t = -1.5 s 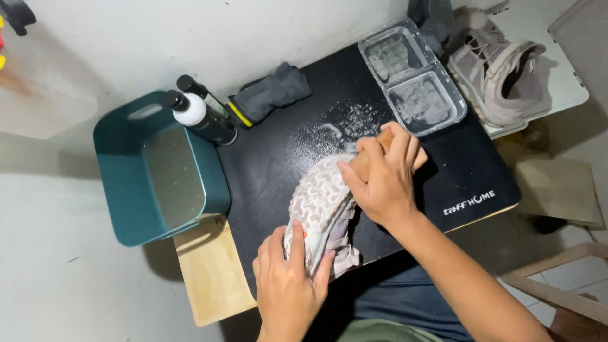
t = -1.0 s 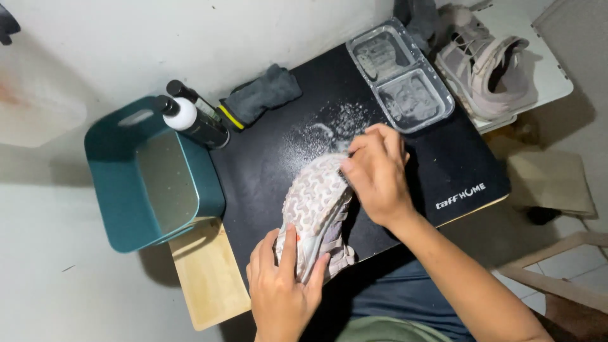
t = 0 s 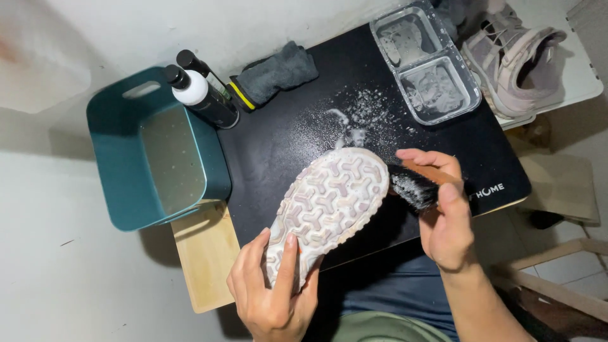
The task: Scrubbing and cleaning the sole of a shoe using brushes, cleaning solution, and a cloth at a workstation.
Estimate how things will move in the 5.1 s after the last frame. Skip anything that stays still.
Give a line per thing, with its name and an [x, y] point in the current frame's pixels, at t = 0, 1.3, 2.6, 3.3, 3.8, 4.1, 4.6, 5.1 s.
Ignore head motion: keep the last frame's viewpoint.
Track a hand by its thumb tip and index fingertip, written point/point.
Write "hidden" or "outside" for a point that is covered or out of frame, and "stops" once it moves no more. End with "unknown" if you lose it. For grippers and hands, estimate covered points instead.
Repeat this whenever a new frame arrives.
pale pink sneaker: [325, 209] [315, 198] [322, 199] [320, 200] [319, 201] stops
wooden scrub brush: [421, 184] [355, 190] [345, 212] [366, 192] [352, 189] [374, 167] [339, 223] [367, 175]
left hand: [315, 249]/[292, 238] [321, 237]/[304, 219] [323, 237]/[304, 224] [322, 237]/[304, 225] [321, 237]/[302, 225] [321, 240]/[302, 225] [315, 242]/[301, 225] [315, 237]/[296, 225]
right hand: [446, 189]/[419, 163] [334, 209]/[343, 171] [322, 228]/[336, 198] [342, 214]/[353, 177] [331, 202]/[347, 172] [355, 174]/[370, 152] [316, 241]/[331, 209] [342, 185]/[361, 160]

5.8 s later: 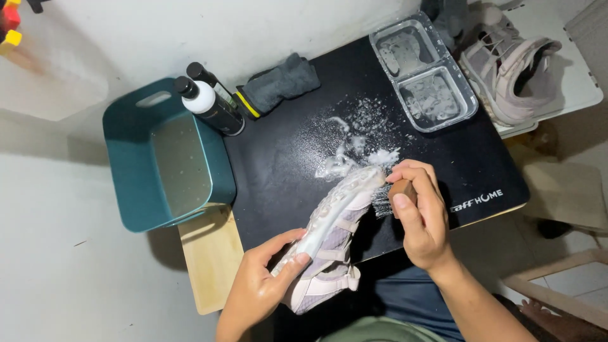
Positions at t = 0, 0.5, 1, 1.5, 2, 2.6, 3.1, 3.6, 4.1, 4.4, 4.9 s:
pale pink sneaker: [331, 237] [337, 239] [345, 242] [355, 232] [355, 223] [354, 222] [355, 224] [342, 226] [340, 236] [337, 231] [337, 243]
wooden scrub brush: [396, 196] [375, 188] [395, 176] [405, 181] [408, 179] [409, 179] [410, 178] [340, 243] [392, 193] [329, 252] [368, 210]
left hand: [305, 254]/[309, 235] [316, 263]/[314, 240] [323, 266]/[319, 243] [344, 230]/[348, 217] [329, 230]/[346, 217] [333, 227]/[343, 213] [341, 243]/[336, 225] [318, 265]/[314, 234] [318, 264]/[315, 239] [311, 270]/[310, 241] [316, 271]/[312, 243]
right hand: [403, 196]/[390, 183] [344, 198]/[364, 169] [382, 175]/[389, 160] [400, 180]/[403, 164] [410, 180]/[407, 166] [412, 181]/[406, 168] [415, 181]/[406, 168] [324, 272]/[325, 225] [373, 206]/[380, 175] [311, 282]/[312, 234] [351, 229]/[361, 198]

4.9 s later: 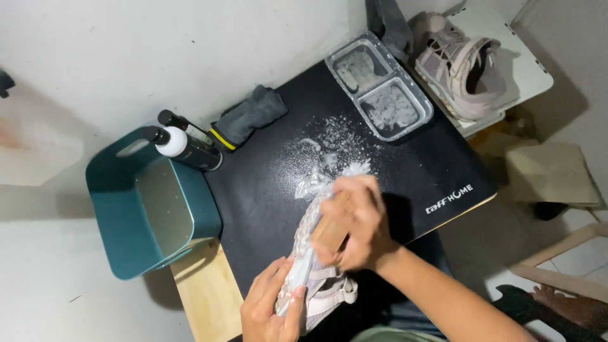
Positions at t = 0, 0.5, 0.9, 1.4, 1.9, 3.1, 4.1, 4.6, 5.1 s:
pale pink sneaker: [315, 256] [319, 258] [320, 256] [322, 257] [321, 252] [327, 249] [327, 246] [323, 242] [322, 250]
wooden scrub brush: [333, 222] [356, 188] [352, 203] [355, 186] [357, 189] [367, 178] [336, 251] [322, 264] [382, 175]
left hand: [298, 287]/[291, 261] [299, 286]/[292, 260] [301, 288]/[293, 262] [303, 287]/[294, 263] [304, 284]/[296, 258] [312, 285]/[303, 259] [308, 289]/[303, 263] [302, 285]/[298, 260] [304, 286]/[294, 266]
right hand: [319, 243]/[326, 212] [341, 188]/[348, 172] [337, 212]/[342, 188] [334, 186]/[346, 169] [335, 195]/[346, 174] [349, 176]/[358, 165] [313, 269]/[330, 234] [305, 287]/[308, 251] [399, 169]/[373, 159]

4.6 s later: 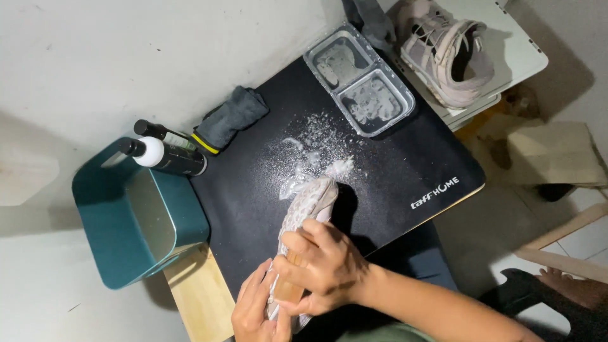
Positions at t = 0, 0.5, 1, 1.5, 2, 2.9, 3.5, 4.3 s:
pale pink sneaker: [302, 247] [299, 256] [285, 259] [282, 261] [283, 254] [281, 254] [285, 256] [284, 250]
wooden scrub brush: [294, 274] [352, 179] [330, 193] [311, 204] [287, 265] [316, 252] [287, 264] [278, 302]
left hand: [281, 292]/[277, 266] [281, 294]/[271, 274] [291, 308]/[249, 275] [287, 304]/[253, 288] [282, 293]/[244, 284] [285, 292]/[239, 291] [294, 296]/[239, 292] [264, 296]/[237, 287]
right hand: [275, 298]/[279, 260] [366, 173]/[344, 163] [329, 193]/[320, 181] [298, 221]/[300, 195] [272, 282]/[276, 246] [305, 261]/[304, 235] [278, 260]/[288, 231] [258, 321]/[275, 288]

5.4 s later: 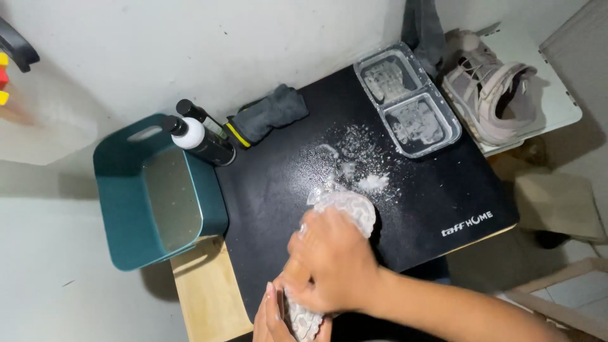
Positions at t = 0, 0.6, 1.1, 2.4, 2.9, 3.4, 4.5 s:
wooden scrub brush: [300, 268] [358, 203] [338, 264] [329, 262] [346, 179] [316, 232] [399, 219]
left hand: [324, 303]/[268, 288] [322, 301]/[271, 290] [327, 299]/[271, 288] [330, 300]/[275, 287] [324, 298]/[270, 286] [328, 294]/[271, 291] [340, 306]/[288, 258]
right hand: [277, 276]/[298, 249] [341, 212]/[355, 197] [329, 266]/[348, 264] [319, 276]/[319, 249] [331, 184]/[349, 173] [306, 230]/[324, 227] [396, 222]/[389, 207]

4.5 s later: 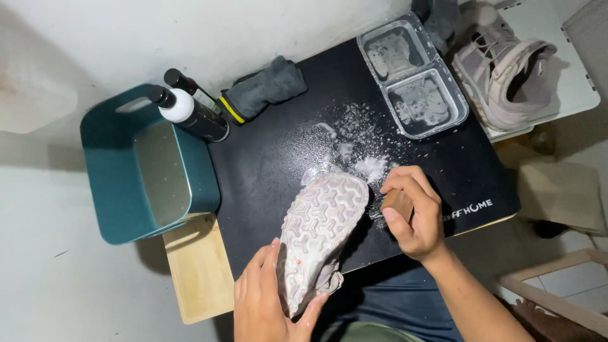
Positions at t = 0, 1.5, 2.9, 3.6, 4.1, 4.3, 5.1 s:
pale pink sneaker: [319, 237] [308, 267] [315, 259] [331, 260] [335, 260] [332, 260] [311, 267]
wooden scrub brush: [392, 206] [413, 215] [393, 227] [396, 222] [390, 233] [410, 212] [415, 243]
left hand: [327, 291]/[276, 241] [301, 305]/[306, 298] [285, 249]/[309, 233] [354, 266]/[333, 221] [349, 261]/[333, 220] [348, 259]/[334, 218] [317, 241]/[337, 210]
right hand: [389, 209]/[383, 193] [427, 215]/[399, 204] [400, 235]/[376, 184] [382, 226]/[390, 193] [363, 233]/[387, 206] [402, 207]/[399, 195] [436, 241]/[390, 224]

